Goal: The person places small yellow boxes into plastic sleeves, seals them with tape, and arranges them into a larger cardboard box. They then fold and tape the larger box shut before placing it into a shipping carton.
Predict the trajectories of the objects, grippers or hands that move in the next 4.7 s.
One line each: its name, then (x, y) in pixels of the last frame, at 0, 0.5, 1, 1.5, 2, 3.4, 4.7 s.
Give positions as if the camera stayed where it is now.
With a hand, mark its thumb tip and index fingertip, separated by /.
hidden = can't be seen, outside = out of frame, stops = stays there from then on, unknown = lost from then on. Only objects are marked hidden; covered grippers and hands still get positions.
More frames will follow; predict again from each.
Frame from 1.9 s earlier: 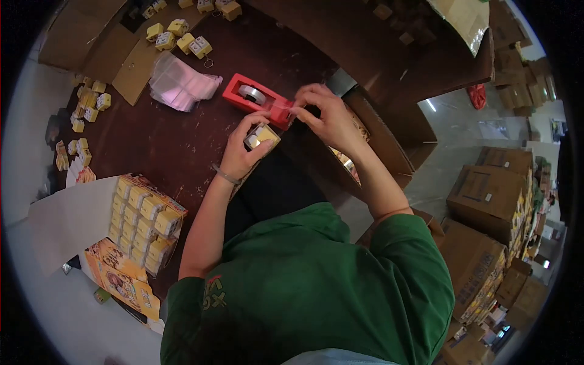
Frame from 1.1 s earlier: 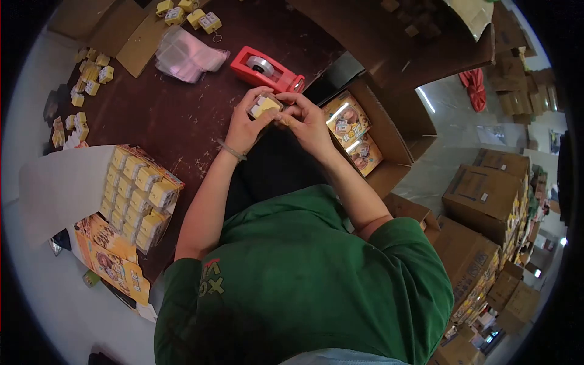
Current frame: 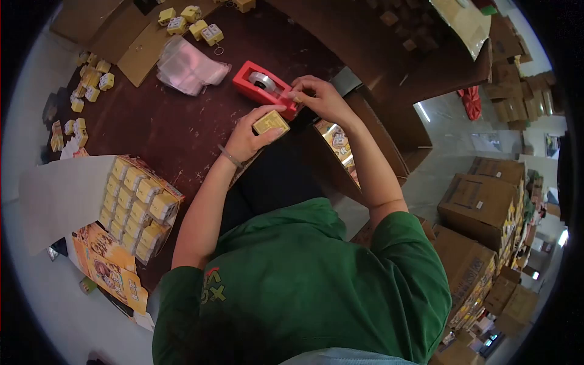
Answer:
small yellow box in clear sleeve: (271, 124) (270, 125) (252, 128) (199, 206) (149, 219) (204, 180) hidden
yellow printed display box: (139, 207) (139, 207) (139, 207) (139, 207) (139, 207) (181, 162) (166, 181)
left hand: (280, 132)/(281, 111) (278, 131)/(282, 110) (256, 132)/(261, 115) (178, 232)/(191, 220) (153, 250)/(142, 244) (127, 180)/(121, 174) (161, 237)/(145, 230)
right hand: (292, 96)/(294, 97) (303, 119)/(302, 120) (263, 140)/(271, 133) (209, 224)/(179, 198) (157, 229)/(127, 224) (156, 127)/(155, 109) (211, 195)/(182, 177)

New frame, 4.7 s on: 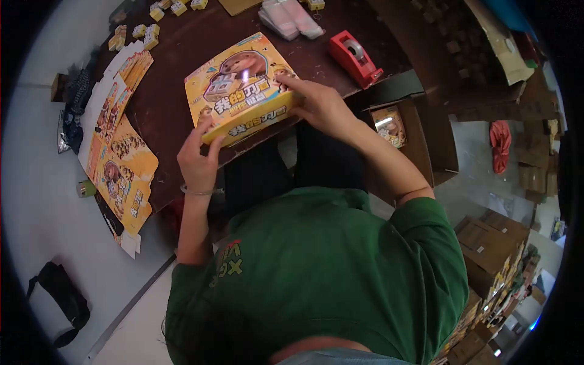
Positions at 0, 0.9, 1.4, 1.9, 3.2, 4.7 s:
yellow printed display box: (243, 91) (252, 96) (253, 93) (253, 93) (248, 88) (243, 105)
left hand: (219, 133)/(208, 118) (254, 148)/(252, 130) (357, 92)/(364, 67) (367, 99)/(366, 87) (284, 125)/(288, 97) (266, 159)/(285, 141)
right hand: (292, 109)/(280, 80) (330, 109)/(334, 91) (370, 67)/(367, 70) (389, 100)/(386, 103) (305, 117)/(303, 112) (274, 145)/(273, 147)

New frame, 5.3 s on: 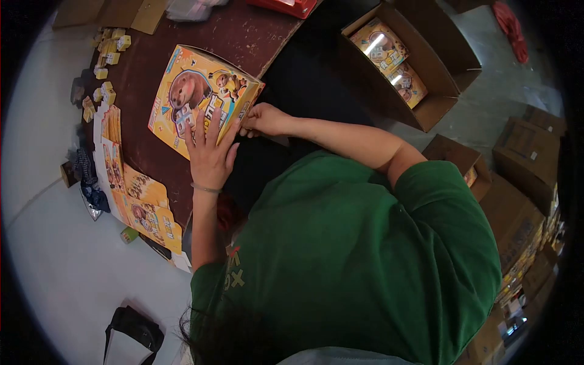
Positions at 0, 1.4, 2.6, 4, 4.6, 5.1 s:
yellow printed display box: (203, 100) (210, 115) (438, 94) (413, 87) stops
left hand: (233, 145)/(238, 120) (198, 164)/(208, 149) (234, 93)/(220, 77) (232, 93)/(220, 79) (232, 94)/(218, 80) (231, 100)/(216, 86)
right hand: (241, 127)/(241, 131) (258, 114)/(261, 91) (453, 107)/(451, 110) (412, 111)/(414, 113) (378, 73)/(383, 68) (442, 103)/(454, 114)

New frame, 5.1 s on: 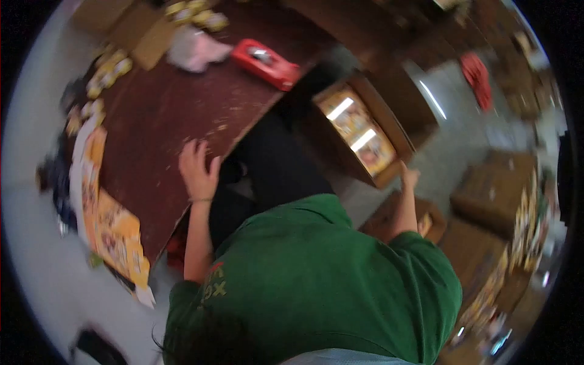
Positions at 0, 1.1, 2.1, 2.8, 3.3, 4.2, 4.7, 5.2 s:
open carton of yellow boxes: (362, 130) (381, 208) (407, 193) (407, 193) (407, 193) (407, 193) hidden hidden
empty brown carton: (408, 102) (408, 102) (408, 102) (340, 126) (324, 129) (307, 130) stops
flat printed box blanks: (117, 239) (117, 239) (117, 239) (117, 239) (117, 239) (112, 227) (41, 220) (65, 223)
left hand: (215, 155)/(203, 140) (213, 158)/(204, 143) (206, 167)/(198, 151) (208, 169)/(195, 152) (127, 197)/(115, 196) (86, 224)/(87, 223) (59, 250)/(46, 242) (69, 245)/(53, 235)
right hand: (398, 163)/(410, 171) (365, 248)/(368, 250) (424, 149)/(436, 147) (351, 161)/(347, 156) (341, 143)/(340, 136) (267, 148)/(264, 138) (189, 150)/(180, 142) (187, 112)/(179, 106)

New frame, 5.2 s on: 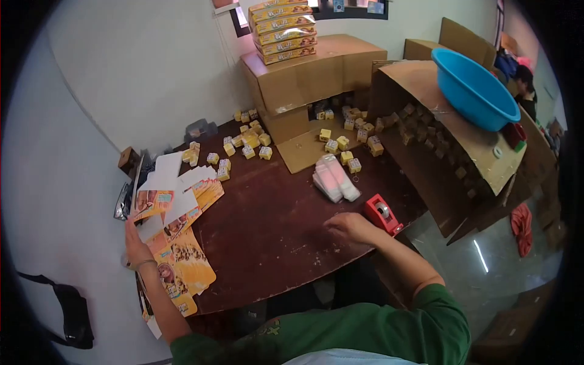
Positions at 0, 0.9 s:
flat printed box blanks: (151, 224) (169, 187)
stack of yellow display boxes: (284, 31) (279, 45)
left hand: (137, 239)/(130, 218) (245, 47)/(243, 53)
right hand: (332, 230)/(327, 222) (311, 31)/(308, 34)

